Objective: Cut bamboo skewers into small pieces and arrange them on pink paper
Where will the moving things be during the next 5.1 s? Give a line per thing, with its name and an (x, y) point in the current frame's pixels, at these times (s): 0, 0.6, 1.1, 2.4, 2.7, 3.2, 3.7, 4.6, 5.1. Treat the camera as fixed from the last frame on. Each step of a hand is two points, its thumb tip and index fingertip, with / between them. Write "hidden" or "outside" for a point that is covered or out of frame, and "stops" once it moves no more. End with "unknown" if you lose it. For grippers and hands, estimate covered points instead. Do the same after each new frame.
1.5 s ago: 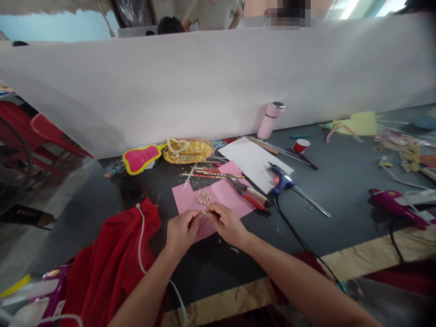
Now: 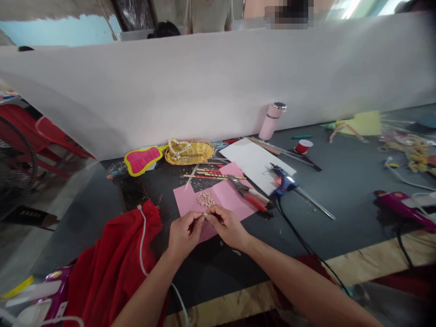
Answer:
bamboo skewer: (202, 216) (202, 215) (201, 215) (190, 212) (190, 212) (190, 212) (184, 209) stops
red-handled pruning shears: (249, 194) (249, 194) (249, 194) (249, 194) (249, 194) (243, 190) (246, 183) (211, 219) (213, 218)
left hand: (202, 219)/(205, 217) (202, 219)/(202, 216) (201, 219)/(202, 218) (193, 213)/(194, 212) (192, 212)/(193, 212) (192, 213)/(193, 212) (187, 211)/(189, 211) stops
right hand: (207, 216)/(205, 219) (207, 215)/(205, 217) (206, 214)/(204, 219) (214, 203)/(211, 202) (228, 196)/(222, 190) (246, 200)/(249, 195) (240, 196)/(238, 190) (227, 230)/(214, 227) (227, 227)/(215, 224)

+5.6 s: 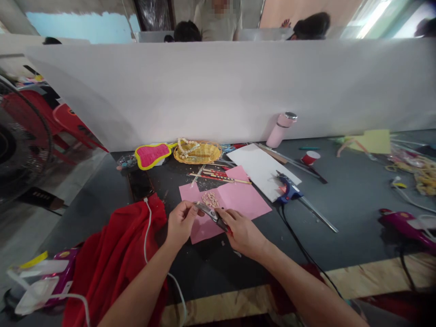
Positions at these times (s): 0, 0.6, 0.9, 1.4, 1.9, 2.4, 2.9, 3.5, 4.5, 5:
left hand: (197, 206)/(199, 211) (198, 206)/(199, 209) (200, 208)/(197, 214) (201, 206)/(199, 212) (203, 212)/(199, 218) (202, 207)/(200, 213) (202, 210)/(198, 215) (203, 208)/(200, 213) (203, 214)/(200, 219) (202, 212)/(199, 217)
right hand: (229, 229)/(215, 209) (233, 224)/(219, 204) (235, 225)/(219, 205) (233, 223)/(219, 206) (237, 223)/(220, 207) (234, 224)/(219, 206) (236, 224)/(220, 207) (234, 224)/(219, 206) (234, 226)/(218, 209) (233, 228)/(218, 211)

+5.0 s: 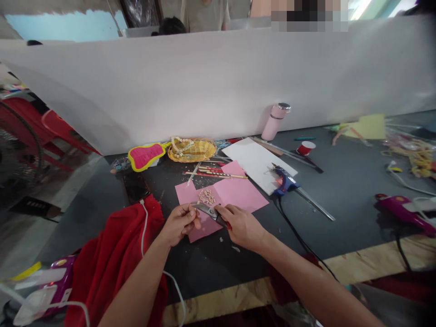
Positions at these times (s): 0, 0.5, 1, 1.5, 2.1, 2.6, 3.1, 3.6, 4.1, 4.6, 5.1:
bamboo skewer: (194, 207) (195, 206) (193, 208) (196, 205) (195, 204) (198, 206) (197, 206) (196, 205) (190, 204) (151, 189) (151, 191)
red-handled pruning shears: (216, 214) (217, 214) (215, 214) (218, 206) (227, 197) (233, 205) stops
left hand: (198, 210)/(196, 215) (196, 210)/(191, 215) (198, 210)/(194, 216) (197, 206)/(194, 211) (199, 207)/(196, 211) (202, 210)/(198, 211) (201, 209)/(197, 211) (196, 206)/(196, 209) (193, 205)/(191, 209) (154, 192)/(154, 193) (155, 195)/(155, 196)
right hand: (230, 224)/(214, 208) (231, 223)/(214, 205) (229, 225)/(214, 209) (221, 216)/(220, 199) (230, 207)/(230, 194) (342, 261)/(337, 258) (275, 219)/(271, 220) (210, 199)/(205, 197) (219, 212)/(212, 209) (178, 287)/(176, 282) outside

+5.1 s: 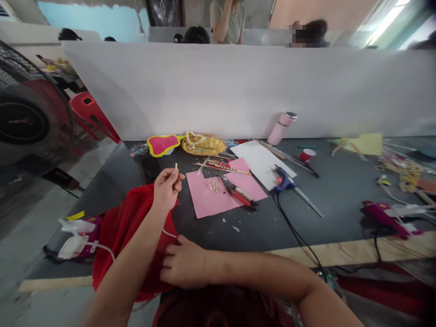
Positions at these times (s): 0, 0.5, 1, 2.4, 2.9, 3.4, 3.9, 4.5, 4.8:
bamboo skewer: (176, 169) (185, 177) (184, 177) (135, 149) (130, 158) (135, 164) (135, 166) (155, 156) (153, 158)
pink and yellow hand mirror: (163, 144) (163, 144) (163, 144) (153, 135) (146, 137) (152, 145) (152, 145) (171, 142) (172, 143)
left hand: (179, 171)/(177, 173) (188, 180)/(186, 180) (188, 178)/(187, 178) (146, 144)/(139, 146) (139, 148)/(131, 151) (143, 155)/(136, 157) (143, 156)/(137, 158) (160, 147)/(159, 149) (161, 148)/(155, 149)
right hand: (168, 273)/(171, 275) (194, 258)/(187, 255) (231, 208)/(227, 207) (251, 224)/(243, 224) (252, 231)/(244, 231) (251, 232)/(243, 232) (251, 235)/(243, 234) (251, 230)/(243, 230) (248, 230)/(240, 229)

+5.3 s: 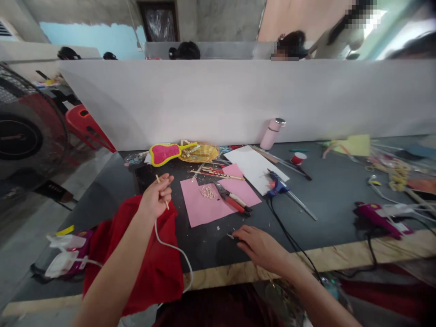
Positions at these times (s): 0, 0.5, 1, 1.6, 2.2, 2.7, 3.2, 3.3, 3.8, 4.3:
bamboo skewer: (162, 191) (178, 210) (178, 209) (188, 208) (190, 209) (188, 206) (158, 198) (157, 204) (161, 240) (126, 230)
red cloth: (136, 254) (136, 254) (136, 254) (136, 254) (136, 254) (136, 254) (136, 254) (126, 265) (125, 257) (136, 259)
white charging cable: (167, 244) (167, 244) (167, 244) (167, 244) (167, 244) (167, 244) (167, 244) (167, 244) (183, 280) (126, 300)
left hand: (169, 181)/(167, 176) (183, 200)/(184, 194) (183, 200)/(185, 194) (192, 198)/(195, 193) (197, 201)/(201, 197) (192, 199)/(197, 195) (168, 194)/(172, 189) (169, 208)/(173, 202) (168, 246)/(174, 248) (137, 234)/(141, 238)
right hand: (242, 243)/(233, 239) (259, 239)/(251, 235) (289, 233)/(272, 226) (259, 206)/(252, 204) (226, 199)/(219, 198) (214, 214)/(208, 214) (173, 295)/(175, 293) (179, 287)/(179, 277) (170, 259)/(174, 251) (171, 294)/(168, 293)

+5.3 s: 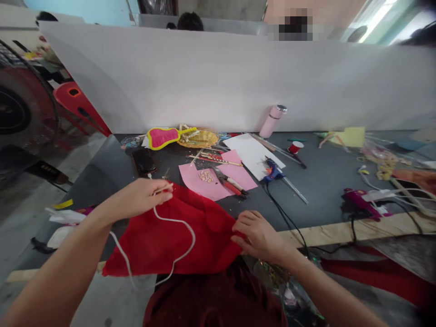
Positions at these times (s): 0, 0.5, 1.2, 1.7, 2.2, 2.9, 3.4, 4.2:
bamboo skewer: (162, 190) (189, 164) (191, 175) (199, 174) (195, 168) (183, 178) (181, 165) (182, 180)
red cloth: (176, 232) (192, 235) (197, 235) (205, 232) stops
left hand: (173, 195)/(172, 196) (194, 154)/(198, 153) (193, 166)/(195, 163) (203, 165)/(205, 162) (198, 162)/(200, 159) (184, 168)/(186, 166) (181, 154)/(184, 152) (191, 181)/(190, 179)
right hand: (235, 236)/(234, 233) (261, 230)/(256, 231) (244, 222)/(246, 210) (267, 220)/(265, 221) (226, 173)/(217, 167) (196, 201)/(196, 197) (195, 198)/(193, 191) (221, 183)/(226, 179)

